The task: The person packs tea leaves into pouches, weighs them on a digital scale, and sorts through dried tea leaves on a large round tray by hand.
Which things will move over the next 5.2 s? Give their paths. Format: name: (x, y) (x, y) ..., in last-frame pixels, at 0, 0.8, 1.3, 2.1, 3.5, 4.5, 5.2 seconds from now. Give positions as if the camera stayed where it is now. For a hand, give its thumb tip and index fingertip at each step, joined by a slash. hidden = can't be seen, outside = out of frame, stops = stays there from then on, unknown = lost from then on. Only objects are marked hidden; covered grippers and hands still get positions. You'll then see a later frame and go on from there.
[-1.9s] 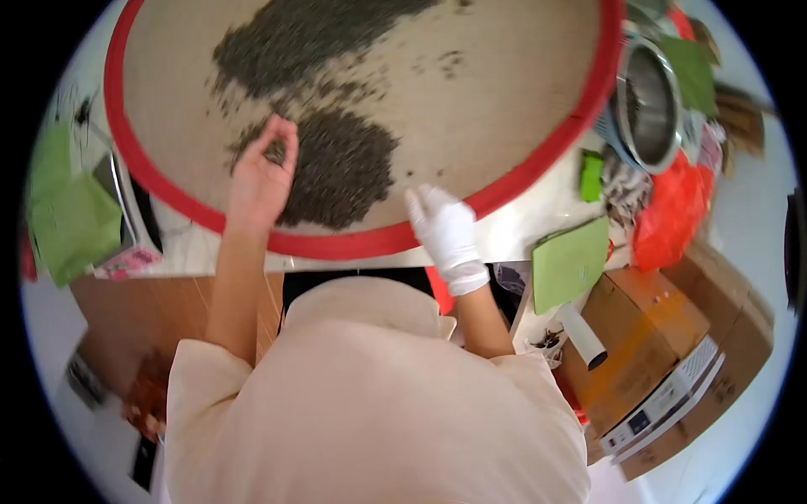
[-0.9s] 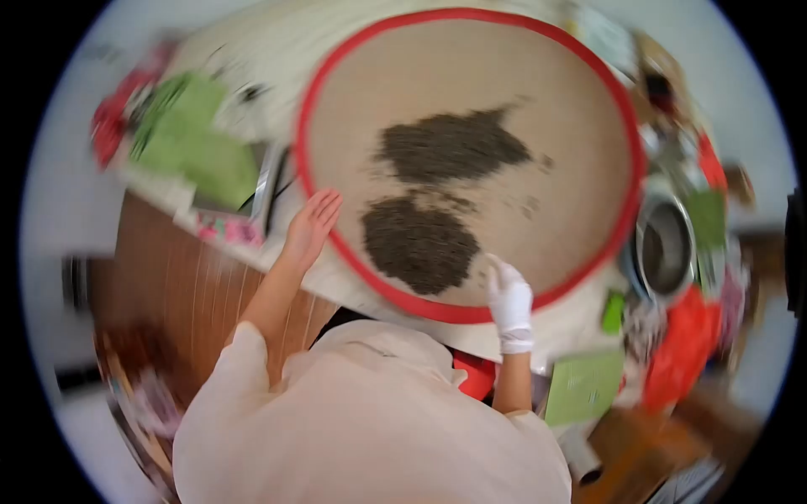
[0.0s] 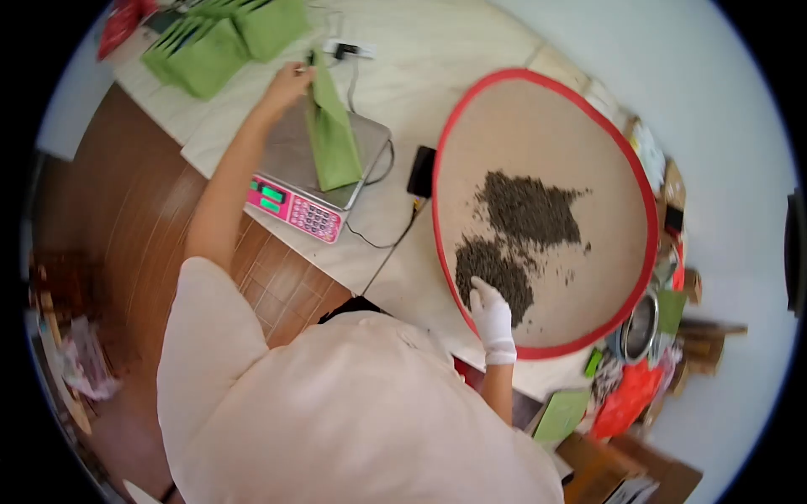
green foil-lined tea pouch: (332, 130) (293, 123) (357, 169) (480, 241) (458, 202) (456, 209) (492, 232)
small pile of dried tea leaves: (492, 277) (489, 284) (490, 280) (543, 298) (504, 279) (498, 274) (546, 292)
left hand: (317, 67)/(302, 65) (289, 103)/(289, 109) (396, 131)/(393, 127) (526, 243)/(516, 242) (518, 192)/(515, 178) (512, 191)/(506, 177) (534, 205)/(532, 196)
right hand: (475, 292)/(476, 280) (505, 310)/(524, 304) (491, 304)/(500, 269) (573, 275)/(573, 265) (498, 284)/(515, 263) (487, 285)/(494, 249) (563, 268)/(561, 259)

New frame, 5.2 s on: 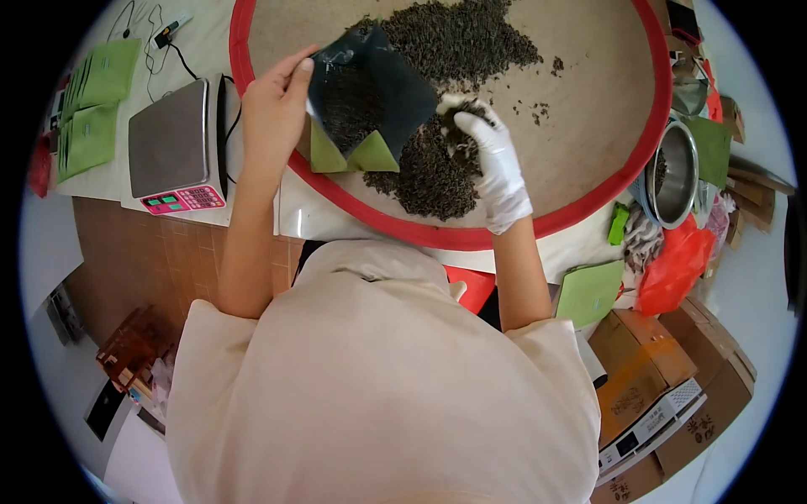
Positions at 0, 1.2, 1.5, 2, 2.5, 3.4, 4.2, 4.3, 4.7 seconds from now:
green foil-lined tea pouch: (366, 101) (339, 103) (321, 104) (309, 104) (322, 100) (383, 131) (267, 99) (261, 101) (265, 96)
small pile of dried tea leaves: (431, 170) (426, 170) (417, 167) (402, 153) (411, 161) (427, 201) (383, 148) (390, 147) (395, 141)
left hand: (308, 62)/(312, 48) (269, 82)/(274, 61) (250, 84)/(255, 67) (244, 88)/(245, 73) (255, 78)/(259, 64) (337, 78)/(348, 63) (192, 91)/(198, 76) (188, 88)/(196, 73) (192, 84)/(202, 69)
right hand: (456, 119)/(448, 103) (400, 167)/(399, 138) (442, 212)/(471, 158) (389, 183)/(362, 128) (409, 175)/(405, 153) (394, 111)/(385, 74) (395, 147)/(410, 115) (364, 165)/(367, 128) (368, 129)/(362, 103)

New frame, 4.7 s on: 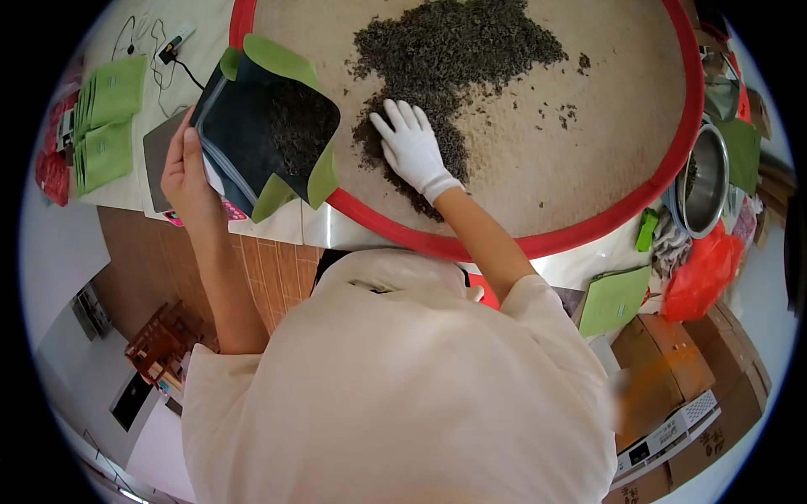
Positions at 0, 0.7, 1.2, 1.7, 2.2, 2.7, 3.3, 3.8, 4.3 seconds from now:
green foil-lined tea pouch: (267, 129) (287, 120) (297, 120) (352, 134) (385, 167) (308, 140) (300, 129) (305, 134) (294, 135)
small pile of dried tea leaves: (414, 154) (430, 153) (424, 154) (445, 181) (452, 233) (437, 159) (416, 163) (420, 170) (408, 156)
left hand: (188, 129)/(197, 108) (207, 113)/(218, 95) (217, 110)/(227, 91) (279, 95)/(289, 77) (322, 114)/(335, 96) (229, 136)/(238, 110) (218, 133)/(224, 112) (219, 131)/(226, 112) (212, 141)/(218, 120)
right hand: (385, 142)/(376, 115) (436, 236)/(414, 191) (427, 180)/(411, 144) (467, 162)/(466, 149) (357, 160)/(366, 104) (484, 132)/(497, 108) (415, 129)/(412, 103) (444, 225)/(457, 169) (402, 191)/(383, 157)

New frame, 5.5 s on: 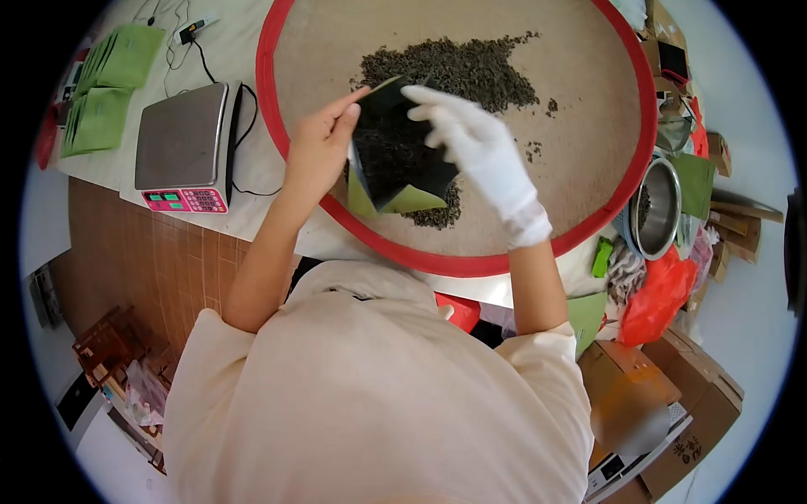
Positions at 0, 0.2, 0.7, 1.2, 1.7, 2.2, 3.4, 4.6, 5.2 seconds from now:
green foil-lined tea pouch: (397, 151) (367, 134) (291, 127) (293, 124) (295, 125) (338, 128) (148, 133) (147, 153) (147, 153)
small pile of dried tea leaves: (436, 209) (436, 209) (380, 166) (379, 165) (388, 169) (404, 184) (393, 181) stops
left hand: (358, 107)/(365, 94) (298, 98)/(308, 83) (218, 102)/(227, 80) (218, 102)/(225, 81) (224, 100)/(232, 83) (260, 86)/(268, 63) (92, 130)/(96, 110) (89, 196)/(95, 188) (128, 217)/(125, 205)
right hand: (438, 111)/(417, 100) (520, 139)/(506, 122) (382, 163)/(389, 136) (385, 215)/(402, 161) (354, 173)/(354, 141) (421, 167)/(416, 166) (392, 188)/(365, 212) (279, 177)/(281, 169) (428, 177)/(455, 167)

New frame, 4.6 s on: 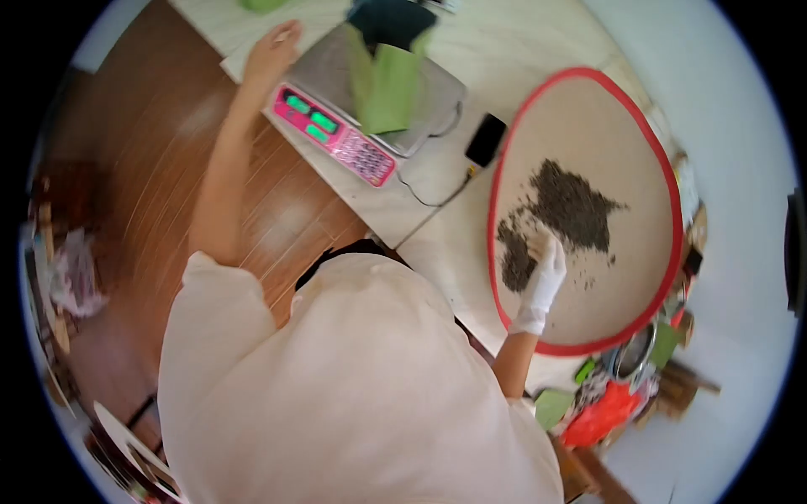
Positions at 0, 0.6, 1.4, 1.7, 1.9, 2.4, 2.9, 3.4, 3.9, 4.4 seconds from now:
green foil-lined tea pouch: (387, 69) (387, 69) (387, 69) (387, 69) (387, 69) (346, 65) (331, 64) (407, 87) (503, 179) (559, 221)
small pile of dried tea leaves: (514, 258) (517, 254) (512, 246) (516, 245) (506, 245) (504, 245) (497, 248) (499, 244) (496, 248) (519, 267)
left hand: (301, 27)/(294, 28) (353, 112)/(356, 96) (369, 148)/(366, 129) (301, 53)/(286, 40) (333, 4)/outside (288, 13)/(271, 18) (278, 14)/(267, 23) (356, 9)/(332, 10) (491, 78)/(469, 59) (593, 182)/(574, 169)
right hand: (553, 238)/(540, 227) (536, 268)/(553, 271) (532, 223)/(528, 211) (557, 226)/(557, 211) (532, 242)/(529, 223) (528, 198)/(526, 182) (539, 250)/(536, 235) (512, 253)/(539, 220) (497, 244)/(501, 230) (571, 260)/(564, 255)

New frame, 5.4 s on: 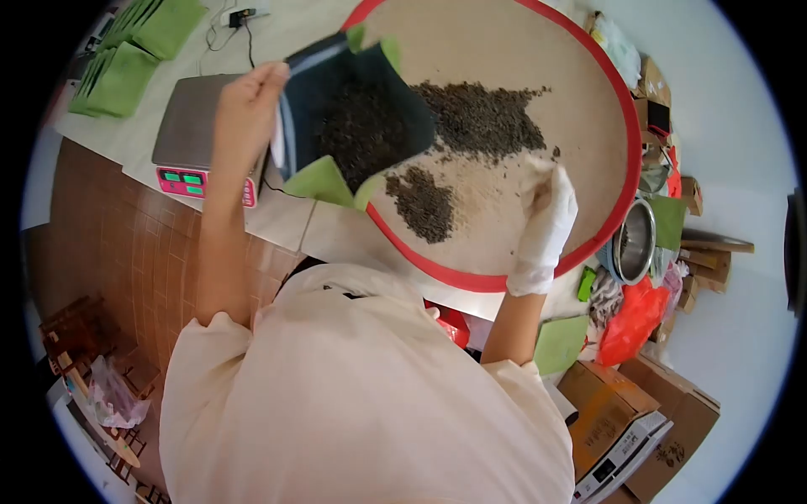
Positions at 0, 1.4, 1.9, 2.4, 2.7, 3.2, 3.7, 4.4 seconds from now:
green foil-lined tea pouch: (351, 121) (193, 122) stops
small pile of dried tea leaves: (422, 204) (422, 204) (417, 199) (409, 197) (402, 194) (405, 187) (397, 178) (337, 182)
left hand: (283, 65)/(282, 69) (123, 193)/(127, 184) (226, 226)/(229, 222) (254, 233)/(255, 230) (260, 232)/(262, 232) (248, 243)/(251, 241) (240, 242)/(241, 242) (138, 171)/(145, 166)
right hand: (561, 170)/(534, 162) (417, 192)/(424, 181) (441, 194)/(462, 186) (395, 195)/(399, 172) (411, 226)/(438, 194) (363, 187)/(363, 159) (400, 151)/(394, 153) (358, 86)/(345, 83)

